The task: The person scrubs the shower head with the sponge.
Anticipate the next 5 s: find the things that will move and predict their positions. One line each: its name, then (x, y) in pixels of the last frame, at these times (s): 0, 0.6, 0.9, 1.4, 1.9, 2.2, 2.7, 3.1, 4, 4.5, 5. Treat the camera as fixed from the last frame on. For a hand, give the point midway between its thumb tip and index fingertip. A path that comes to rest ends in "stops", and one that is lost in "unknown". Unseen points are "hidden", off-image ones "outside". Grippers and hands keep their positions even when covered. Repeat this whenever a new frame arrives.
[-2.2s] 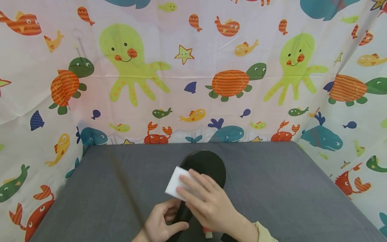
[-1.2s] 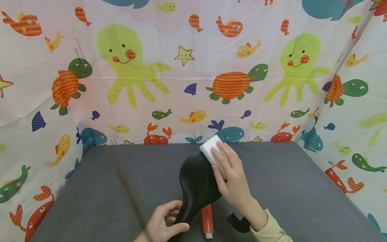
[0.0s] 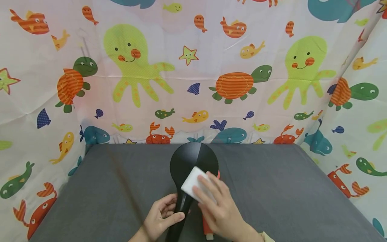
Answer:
black shower head: (188, 184) (195, 187) (190, 185) (188, 185) (187, 181) (191, 186) (184, 183) (201, 197) (205, 202) (196, 191) (195, 200)
white sponge: (198, 186) (222, 155) (210, 175) (214, 170) (193, 193) (219, 162) (203, 188) (224, 158) (231, 169) (231, 176) (226, 169)
left hand: (186, 203) (188, 206) (187, 204) (185, 207) (184, 207) (186, 211) (184, 205) (190, 216) (191, 218) (187, 208) (187, 208)
right hand: (199, 194) (220, 162) (209, 185) (213, 179) (199, 199) (219, 167) (206, 191) (229, 158) (231, 165) (232, 169) (227, 167)

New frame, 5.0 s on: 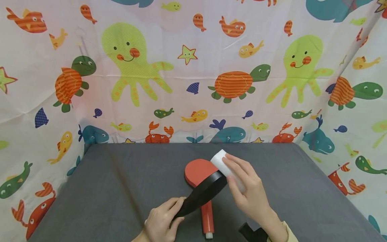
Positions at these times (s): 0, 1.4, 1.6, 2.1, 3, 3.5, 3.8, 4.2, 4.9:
black shower head: (195, 198) (189, 195) (188, 195) (186, 196) (183, 195) (195, 188) (192, 181) (195, 186) (190, 194)
white sponge: (226, 167) (205, 175) (202, 177) (196, 184) (194, 189) (231, 162) (227, 173) (219, 185) (201, 180)
left hand: (187, 207) (182, 199) (181, 199) (181, 198) (180, 198) (183, 197) (181, 196) (187, 201) (193, 211)
right hand: (227, 165) (205, 183) (202, 184) (197, 192) (195, 196) (233, 159) (231, 163) (224, 172) (198, 187)

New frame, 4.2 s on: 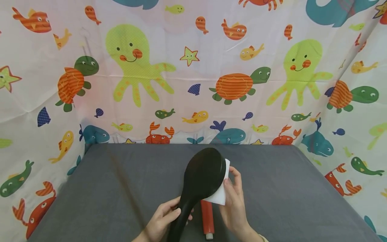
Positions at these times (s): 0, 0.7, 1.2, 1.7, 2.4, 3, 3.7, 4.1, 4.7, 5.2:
black shower head: (197, 186) (191, 194) (194, 192) (198, 208) (195, 200) (195, 197) (191, 192) (186, 182) (177, 177) (176, 176)
white sponge: (220, 185) (202, 179) (215, 169) (201, 173) (195, 182) (203, 183) (208, 181) (197, 190) (185, 233) (187, 207)
left hand: (188, 201) (195, 211) (193, 207) (197, 217) (196, 211) (196, 208) (192, 204) (187, 202) (179, 190) (179, 192)
right hand: (225, 172) (199, 187) (210, 174) (201, 178) (197, 187) (203, 188) (206, 184) (195, 197) (185, 239) (188, 216)

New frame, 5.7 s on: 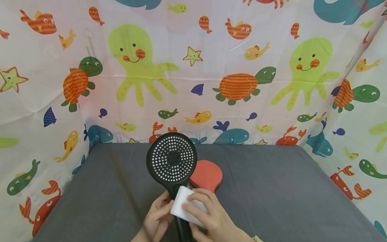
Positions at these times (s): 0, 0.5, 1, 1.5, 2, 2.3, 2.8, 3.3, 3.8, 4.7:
black shower head: (175, 177) (173, 179) (178, 183) (170, 180) (174, 184) (172, 181) (177, 185) (164, 183) (174, 182) (175, 181)
white sponge: (187, 206) (184, 234) (193, 202) (190, 215) (194, 208) (195, 223) (196, 195) (186, 226) (189, 194) (189, 190)
left hand: (179, 192) (178, 190) (181, 199) (178, 194) (182, 198) (180, 195) (183, 197) (176, 187) (182, 194) (180, 199)
right hand: (189, 215) outside (191, 211) (192, 213) (194, 205) (194, 222) (195, 197) (187, 230) (188, 200) (187, 198)

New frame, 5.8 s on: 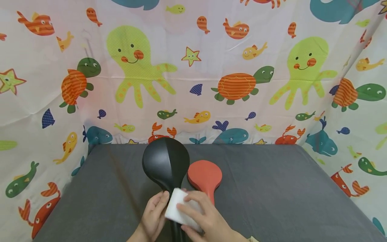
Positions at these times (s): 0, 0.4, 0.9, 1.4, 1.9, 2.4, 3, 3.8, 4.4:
black shower head: (170, 180) (171, 181) (170, 179) (172, 181) (166, 179) (170, 181) (178, 184) (182, 188) (174, 185)
white sponge: (182, 208) (181, 215) (179, 215) (185, 194) (184, 227) (186, 213) (198, 193) (200, 205) (189, 214)
left hand: (176, 192) (174, 187) (172, 184) (175, 188) (170, 186) (174, 189) (180, 194) (183, 199) (177, 195)
right hand: (181, 216) (180, 222) (178, 222) (184, 202) (186, 227) (186, 212) (201, 186) (200, 192) (190, 208)

